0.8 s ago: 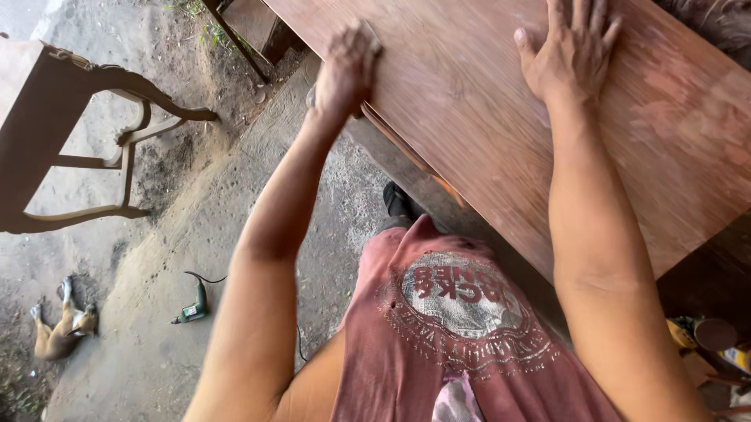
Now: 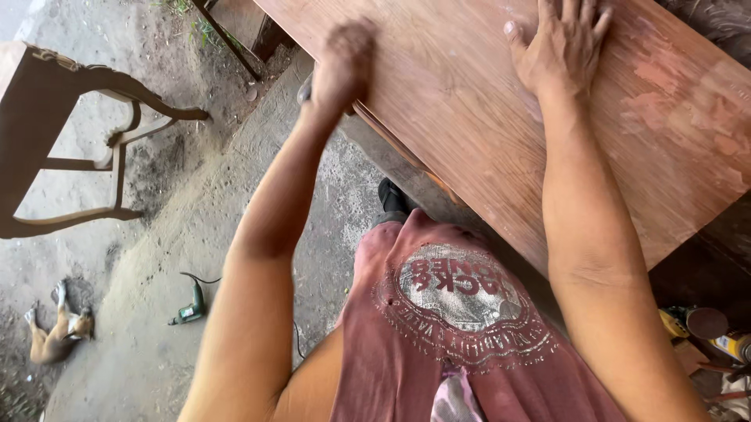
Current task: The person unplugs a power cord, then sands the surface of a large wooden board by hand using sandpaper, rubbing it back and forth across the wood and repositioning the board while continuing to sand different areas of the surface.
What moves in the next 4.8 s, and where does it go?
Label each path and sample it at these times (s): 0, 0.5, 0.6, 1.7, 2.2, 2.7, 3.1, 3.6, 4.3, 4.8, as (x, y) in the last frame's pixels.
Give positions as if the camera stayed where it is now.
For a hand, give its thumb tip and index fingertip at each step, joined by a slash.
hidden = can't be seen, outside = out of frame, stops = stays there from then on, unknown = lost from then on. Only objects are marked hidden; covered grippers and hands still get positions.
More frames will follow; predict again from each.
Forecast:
small folded piece of sandpaper: (361, 33) (377, 41) (435, 95) (421, 93) (446, 104) (357, 34) (369, 38) outside outside (389, 124)
left hand: (387, 78)/(391, 43) (395, 87)/(397, 53) (422, 114)/(439, 80) (405, 102)/(410, 69) (428, 116)/(444, 85) (387, 64)/(399, 24) (403, 84)/(419, 55) (316, 14)/outside outside (383, 112)/(386, 112)
right hand: (510, 27)/outside (511, 25)/outside (511, 28)/outside (512, 27)/outside (515, 27)/outside (515, 31)/outside (519, 35)/outside (543, 47)/(571, 10) (583, 63)/(600, 32) (381, 130)/(398, 105)

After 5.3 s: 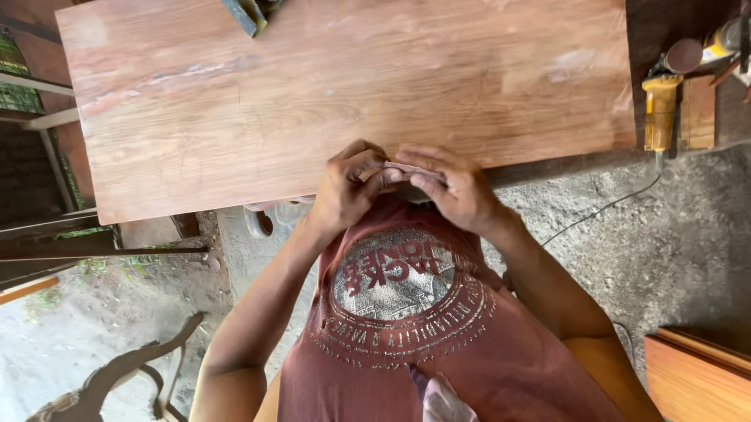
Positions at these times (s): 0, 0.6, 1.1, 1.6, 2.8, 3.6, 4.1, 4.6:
small folded piece of sandpaper: (406, 170) (555, 45) outside outside outside outside outside outside
left hand: (394, 173)/(387, 171) outside outside outside outside outside stops
right hand: (414, 179)/(403, 160) (558, 62)/(556, 34) (367, 32)/(346, 16) (354, 18)/(343, 21) outside outside outside outside

